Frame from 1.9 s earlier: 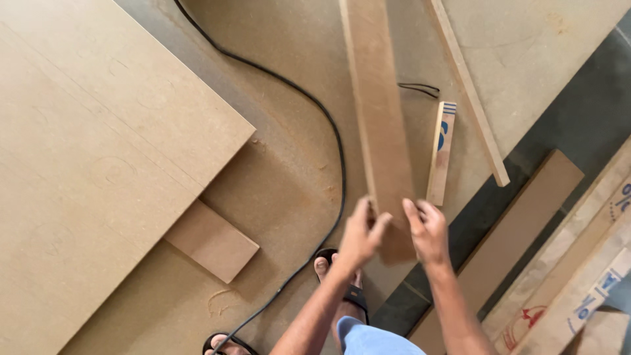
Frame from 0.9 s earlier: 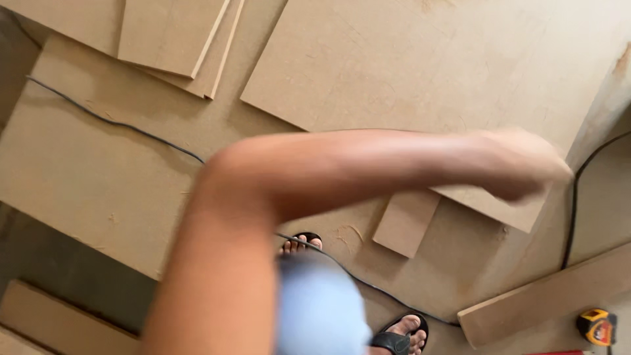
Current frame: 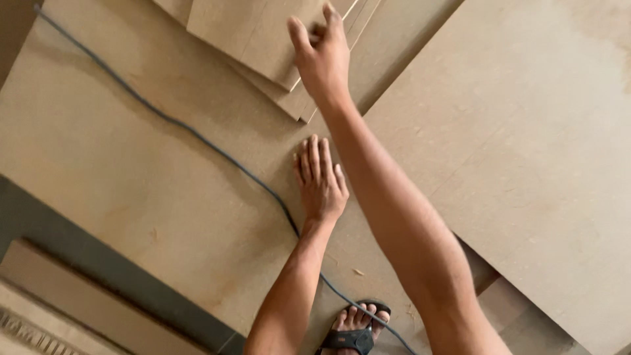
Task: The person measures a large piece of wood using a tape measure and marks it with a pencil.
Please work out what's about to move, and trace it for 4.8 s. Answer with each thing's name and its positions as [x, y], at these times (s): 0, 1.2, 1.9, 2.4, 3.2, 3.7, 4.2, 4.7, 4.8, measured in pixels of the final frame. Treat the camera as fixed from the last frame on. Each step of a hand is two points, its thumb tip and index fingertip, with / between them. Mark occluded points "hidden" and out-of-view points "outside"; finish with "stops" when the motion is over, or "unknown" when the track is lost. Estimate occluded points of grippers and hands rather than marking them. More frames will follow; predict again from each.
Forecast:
yellow and black tape measure: outside outside outside outside [540, 349] stops
left hand: [337, 165]/[323, 140] outside outside outside outside outside outside [571, 303]/[579, 283] [625, 278]/[628, 251]
right hand: [301, 31]/[336, 14] outside outside outside outside outside outside outside outside

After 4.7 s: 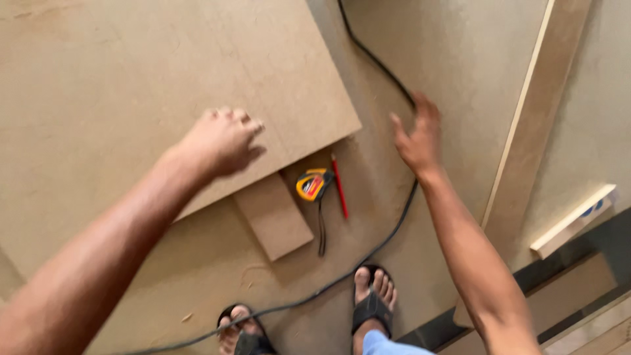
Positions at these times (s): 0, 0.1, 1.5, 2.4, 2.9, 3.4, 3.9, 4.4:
large MDF board with pencil marks: [158, 94] [158, 94] [158, 94] [203, 105] [239, 103] [289, 52] [284, 61] [291, 57]
flat brown MDF offcut: [273, 216] [273, 216] [273, 216] [273, 216] [273, 216] [273, 216] [273, 216] [210, 216]
left hand: [260, 149]/[257, 125] [265, 76]/[249, 55] [228, 127]/[225, 104] [73, 233]/[55, 249] [78, 235]/[99, 260] [126, 171]/[142, 200] [126, 165]/[139, 196] [140, 162]/[154, 191]
right hand: [392, 113]/[416, 89] [378, 36]/[403, 14] [507, 240]/[508, 219] [350, 40]/[369, 58] [400, 21]/[412, 40] outside unknown

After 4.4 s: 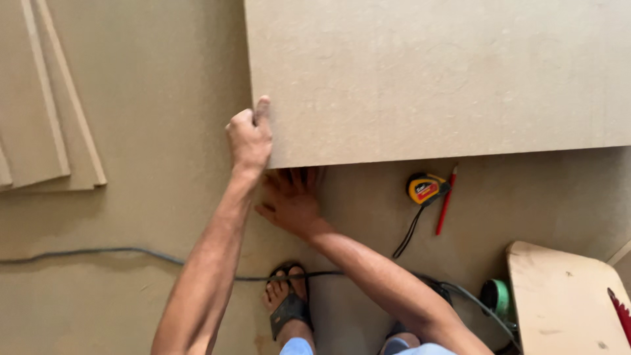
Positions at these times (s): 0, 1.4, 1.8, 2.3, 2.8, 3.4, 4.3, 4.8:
large MDF board with pencil marks: [444, 74] [440, 44] [440, 44] [440, 44] [440, 44] [440, 44] [482, 32] [477, 42]
flat brown MDF offcut: [288, 182] [336, 223] [336, 223] [336, 223] [336, 223] [336, 223] [336, 181] [347, 179]
left hand: [267, 99]/[256, 131] [276, 48]/[255, 19] [282, 44]/[263, 13] [284, 41]/[264, 10] [287, 51]/[268, 21] [290, 32]/outside [271, 68]/[266, 106] [269, 68]/[266, 105]
right hand: [257, 211]/[263, 178] [434, 54]/[448, 32] [437, 47]/[454, 21] [437, 38]/[457, 11] [436, 46]/[453, 19] [450, 30]/[467, 2] [322, 190]/[352, 152] [340, 188]/[371, 158]

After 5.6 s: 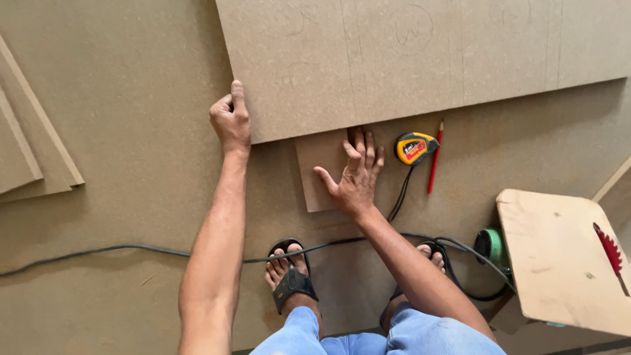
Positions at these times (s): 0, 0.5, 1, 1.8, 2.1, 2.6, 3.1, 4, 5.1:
yellow and black tape measure: [415, 148] [415, 148] [415, 148] [415, 148] [434, 143] [355, 146] [304, 172] [233, 120] [235, 122]
red pencil: [435, 158] [435, 158] [435, 158] [454, 139] [492, 176] [456, 128] [329, 154] [485, 70] [462, 69]
large MDF board with pencil marks: [424, 56] [432, 64] [431, 46] [407, 61] stops
left hand: [237, 85]/[237, 119] [239, 86]/[240, 118] [238, 77]/[236, 113] [393, 131]/[389, 110] [429, 158]/[422, 129] [363, 164]/[357, 141] [323, 178]/[303, 152] [243, 125]/[237, 119] [249, 122]/[237, 120]
right hand: [316, 170]/[345, 143] [318, 172]/[343, 146] [320, 181]/[343, 155] [455, 163]/[465, 135] [486, 182]/[493, 163] [441, 123]/[436, 126] [321, 167]/[316, 152] [474, 72]/[468, 76] [459, 73]/[455, 71]

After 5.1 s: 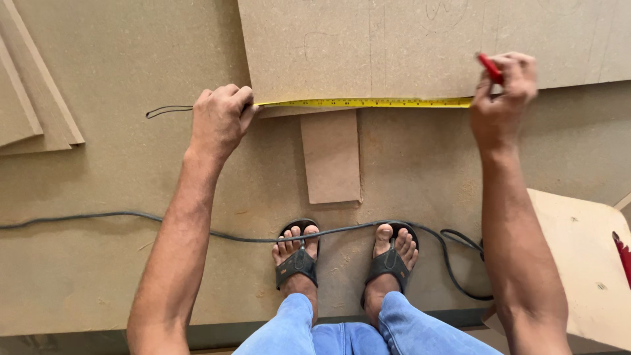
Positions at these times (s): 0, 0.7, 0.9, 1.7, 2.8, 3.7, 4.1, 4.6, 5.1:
red pencil: [490, 68] [505, 77] [453, 84] [412, 95] [417, 98] [423, 95] [409, 100] stops
right hand: [487, 72]/[482, 69] [477, 60]/[458, 65] [440, 60]/[435, 52] [398, 86]/[398, 82] [406, 90]/[403, 90] [413, 84]/[409, 82] [391, 90]/[392, 87] stops

